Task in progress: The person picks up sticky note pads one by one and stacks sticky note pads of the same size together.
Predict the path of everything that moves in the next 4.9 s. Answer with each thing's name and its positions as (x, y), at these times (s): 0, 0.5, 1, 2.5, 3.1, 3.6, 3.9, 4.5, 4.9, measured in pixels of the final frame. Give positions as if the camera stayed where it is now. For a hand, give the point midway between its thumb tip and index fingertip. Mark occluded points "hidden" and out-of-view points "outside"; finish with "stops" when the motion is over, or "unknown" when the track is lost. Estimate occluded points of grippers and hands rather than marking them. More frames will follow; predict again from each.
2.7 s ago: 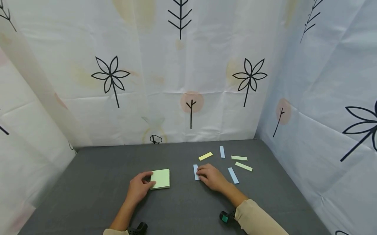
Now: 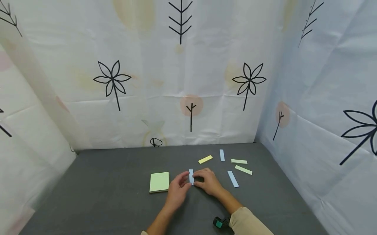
narrow yellow sticky note pad: (206, 159) (206, 159) (206, 159) (205, 159) (204, 159) (205, 165) stops
right hand: (192, 180) (195, 180) (196, 178) (205, 161) (202, 160) (203, 166) (203, 168) stops

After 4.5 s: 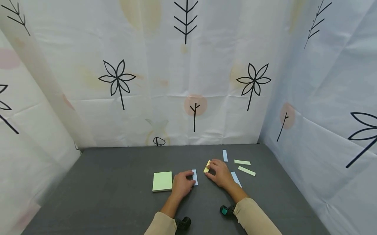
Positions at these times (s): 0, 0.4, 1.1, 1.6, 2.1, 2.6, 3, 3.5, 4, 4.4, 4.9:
narrow yellow sticky note pad: (207, 166) (208, 167) (208, 167) (207, 167) (208, 167) (207, 166) (204, 170) (198, 175) (197, 177) stops
right hand: (206, 172) (207, 171) (207, 170) (207, 169) (209, 165) (208, 165) (206, 166) (198, 171) stops

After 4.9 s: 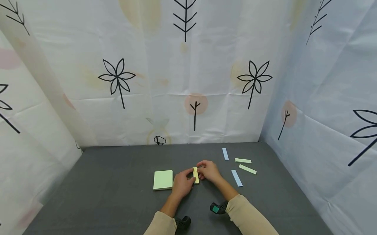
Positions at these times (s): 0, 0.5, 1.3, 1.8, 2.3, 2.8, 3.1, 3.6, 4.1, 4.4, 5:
narrow blue sticky note pad: (237, 178) (237, 178) (237, 178) (237, 178) (236, 177) (237, 178) (232, 176) (217, 168) (213, 166) stops
right hand: (196, 169) (196, 169) (211, 171) (225, 173) (234, 178) (238, 181) (232, 178) (216, 172) (211, 170) (213, 174) (214, 173)

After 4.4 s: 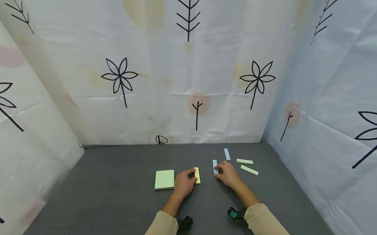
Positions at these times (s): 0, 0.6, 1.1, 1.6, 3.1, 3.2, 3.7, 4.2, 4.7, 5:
narrow blue sticky note pad: (216, 166) (215, 167) (215, 167) (215, 167) (215, 167) (216, 167) (213, 170) (206, 171) (199, 174) (198, 174)
right hand: (215, 174) (215, 174) (216, 172) (216, 172) (215, 164) (215, 164) (213, 165) (205, 166) (198, 169) (198, 170)

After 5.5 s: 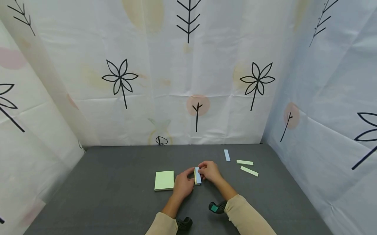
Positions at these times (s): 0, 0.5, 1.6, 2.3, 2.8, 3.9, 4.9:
narrow blue sticky note pad: (227, 155) (227, 155) (227, 155) (227, 155) (227, 155) (213, 163) (212, 166)
right hand: (198, 171) (197, 171) (201, 165) (220, 156) (222, 161) (208, 174) (212, 171)

